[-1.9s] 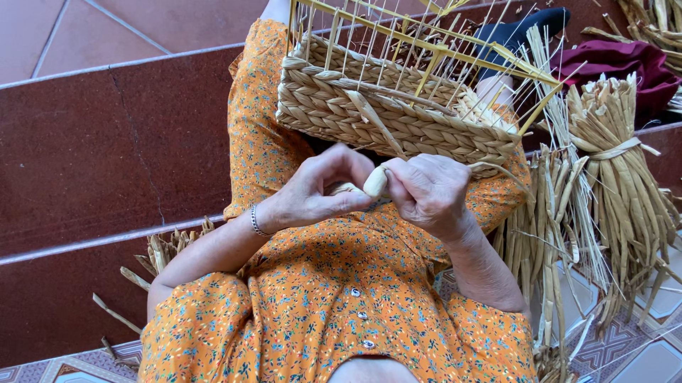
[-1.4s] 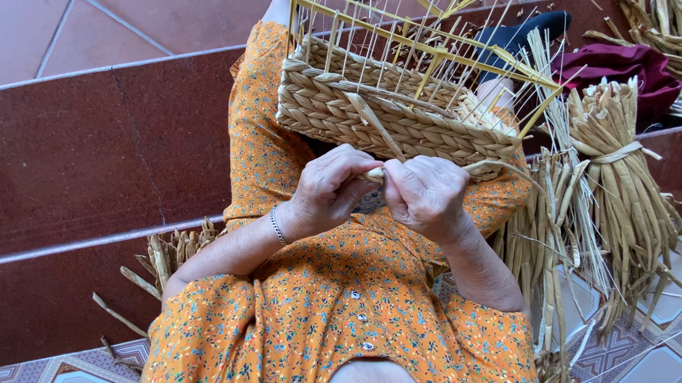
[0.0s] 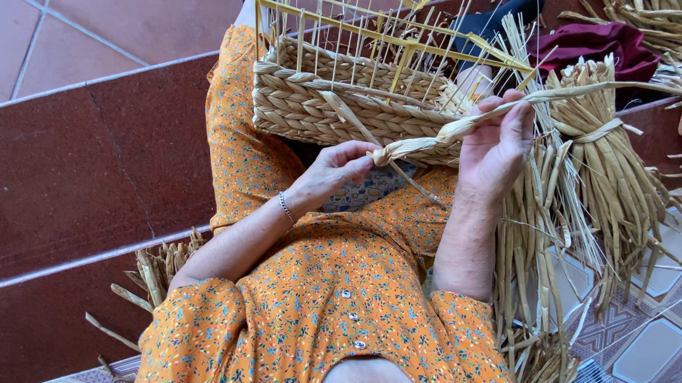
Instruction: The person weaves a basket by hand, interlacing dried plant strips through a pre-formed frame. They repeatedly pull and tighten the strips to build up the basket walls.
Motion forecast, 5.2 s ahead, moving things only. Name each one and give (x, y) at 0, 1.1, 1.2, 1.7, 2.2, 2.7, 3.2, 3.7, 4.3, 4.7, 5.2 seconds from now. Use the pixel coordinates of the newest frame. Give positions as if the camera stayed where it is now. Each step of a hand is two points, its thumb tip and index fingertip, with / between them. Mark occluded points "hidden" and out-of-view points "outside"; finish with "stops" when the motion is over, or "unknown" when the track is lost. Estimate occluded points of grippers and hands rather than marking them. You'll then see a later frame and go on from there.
woven basket with yellow frame: (368, 98) (368, 98) (368, 98) (368, 98) (368, 98) (368, 98) (368, 98) (368, 98) (385, 85) stops
long dried plant strip: (469, 124) (482, 110) (487, 110) (480, 112) (467, 117) (489, 113) (437, 133) (452, 118) (472, 128) (472, 120) (470, 144)
left hand: (369, 161)/(380, 155) (361, 174)/(354, 186) (365, 187)/(350, 186) (387, 161)/(388, 171) (362, 173)/(361, 186) (325, 176)/(325, 189) (334, 152)/(333, 148) (341, 121)/(340, 108) (333, 91)/(331, 85) (329, 103)/(330, 100) (340, 86)/(332, 30)
right hand: (528, 109)/(515, 98) (460, 115)/(456, 115) (459, 111)/(458, 116) (440, 124)/(442, 129) (471, 110)/(463, 110) (523, 92)/(515, 93) (464, 123)/(462, 128) (351, 121)/(355, 115) (359, 89)/(369, 92) (345, 91)/(362, 94) (347, 89)/(360, 88)

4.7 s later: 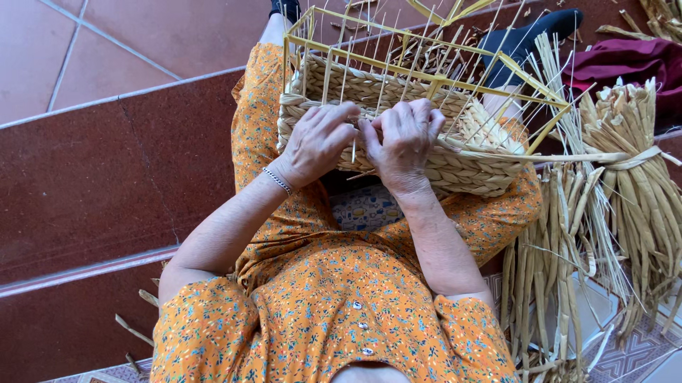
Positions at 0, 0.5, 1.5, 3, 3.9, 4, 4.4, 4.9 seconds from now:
long dried plant strip: (490, 157) (487, 183) (497, 185) (494, 194) (544, 149) (545, 143) (536, 160) (535, 182)
left hand: (346, 134)/(347, 132) (358, 118)/(351, 66) (364, 127)/(378, 110) (377, 122)/(396, 113) (380, 134)/(387, 127) (371, 141)/(385, 133) (398, 107)/(391, 101) (399, 124)/(405, 111)
right hand: (363, 121)/(379, 126) (364, 120)/(377, 120) (405, 135)/(415, 130) (406, 156)/(413, 139) (413, 136)/(425, 127) (405, 125)/(427, 127) (408, 136)/(422, 142) (427, 156)/(442, 151)

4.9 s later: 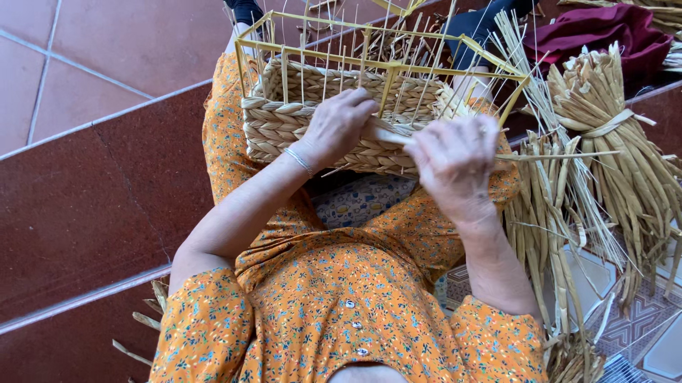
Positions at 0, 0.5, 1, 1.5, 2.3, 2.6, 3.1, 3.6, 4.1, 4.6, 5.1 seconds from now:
woven basket with yellow frame: (368, 112) (365, 113) (367, 115) (372, 117) (342, 114) (360, 113) (374, 113) (374, 121) (366, 121) stops
long dried plant strip: (506, 157) (490, 161) (493, 169) (493, 169) (503, 154) (421, 190) (434, 197) (485, 222) (475, 237) (404, 207) (501, 179)
long dried plant strip: hidden hidden hidden hidden hidden hidden (542, 247) (528, 209) (504, 195) (504, 185) (511, 212)
left hand: (372, 119)/(375, 106) (360, 101)/(354, 87) (373, 114)/(378, 114) (256, 107)/(231, 87) (326, 120)/(316, 79) (338, 111)/(337, 106) (341, 123)/(340, 97) (362, 154)/(385, 141) (362, 157)/(374, 140) (368, 146)/(379, 133) (375, 128)/(390, 90)
right hand: (401, 146)/(414, 139) (389, 102)/(388, 96) (388, 96)/(390, 74) (402, 115)/(398, 109) (443, 148)/(443, 142) (484, 211)/(485, 221) (534, 167)/(540, 166) (446, 144)/(462, 137) (400, 129)/(403, 130) (383, 136)/(389, 129) (405, 149)/(416, 116)

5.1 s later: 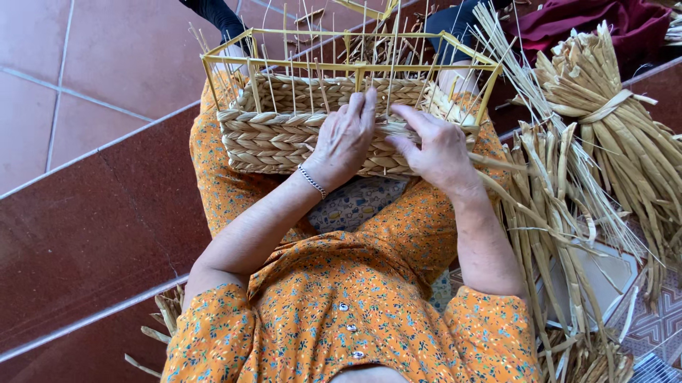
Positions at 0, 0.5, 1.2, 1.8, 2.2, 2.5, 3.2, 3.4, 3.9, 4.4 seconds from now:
long dried plant strip: (496, 163) (511, 128) (501, 87) (492, 123) (483, 149) (462, 138) (475, 140) hidden hidden hidden
long dried plant strip: (501, 191) (499, 197) (409, 216) (411, 209) (417, 209) (415, 202) (394, 145) (517, 163) (530, 163) (547, 129)
left hand: (358, 124)/(367, 86) (366, 128)/(366, 81) (373, 129)/(367, 96) (355, 131)/(359, 124) (368, 107)/(374, 75) (370, 110)/(355, 52) (364, 103)/(354, 43) (365, 106)/(356, 44) (377, 132)/(382, 112) (385, 122)/(396, 104)
right hand: (387, 141)/(393, 107) (393, 125)/(386, 120) (365, 115)/(369, 111) (369, 117)/(380, 118) (384, 125)/(395, 126) (397, 163)/(399, 157) (390, 149)/(397, 142) (401, 121)/(414, 115) (397, 118)/(421, 121) (417, 95)/(426, 101)

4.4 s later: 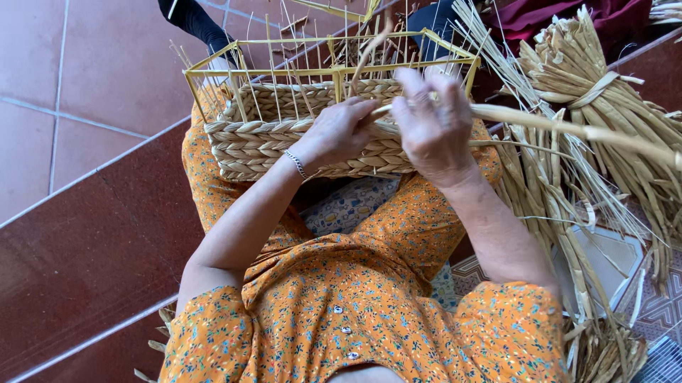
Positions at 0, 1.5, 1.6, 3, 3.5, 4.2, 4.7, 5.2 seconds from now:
long dried plant strip: hidden (508, 134) (504, 133) (518, 153) (450, 164) (511, 175) (520, 175) (525, 161)
long dried plant strip: (527, 120) (513, 143) (509, 141) (521, 184) (563, 102) (511, 145) (548, 167) (562, 118)
left hand: (368, 124)/(378, 106) (377, 114)/(372, 105) (379, 111)/(372, 103) (365, 119)/(372, 102) (394, 140)/(378, 131) (383, 112)/(378, 105) (385, 117)/(387, 113) (404, 155)/(392, 138)
right hand: (396, 96)/(406, 101) (389, 118)/(411, 120) (388, 118)/(411, 120) (410, 144)/(418, 140) (422, 112)/(431, 116) (410, 131)/(420, 129) (421, 149)/(423, 140) (420, 123)/(434, 120)

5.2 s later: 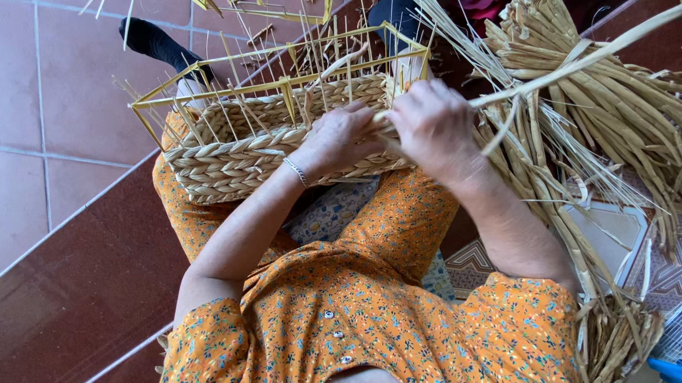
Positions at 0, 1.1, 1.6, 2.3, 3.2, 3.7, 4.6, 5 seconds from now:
woven basket with yellow frame: (290, 130) (289, 126) (290, 126) (289, 128) (313, 123) (302, 122) (292, 119) (287, 120)
long dried plant strip: (499, 136) (491, 165) (497, 148) (506, 124) (450, 140) (442, 127) hidden hidden
long dried plant strip: (527, 87) (513, 138) (542, 96) (495, 130) (454, 154) (444, 140) hidden hidden
long dried plant strip: hidden hidden hidden hidden (543, 210) (566, 173) (511, 130) (521, 141)
left hand: (378, 148)/(364, 133) (374, 113)/(365, 72) (377, 141)/(388, 111) (380, 129)/(383, 121) (390, 100)/(383, 99) (384, 117)/(384, 112) (376, 133)/(381, 127) (383, 104)/(374, 104)
right hand: (386, 114)/(400, 109) (404, 145)/(409, 132) (409, 113)/(415, 104) (392, 110)/(423, 103) (508, 142)/(515, 143) (526, 102)/(527, 100) (392, 114)/(410, 107) (415, 114)/(423, 104)

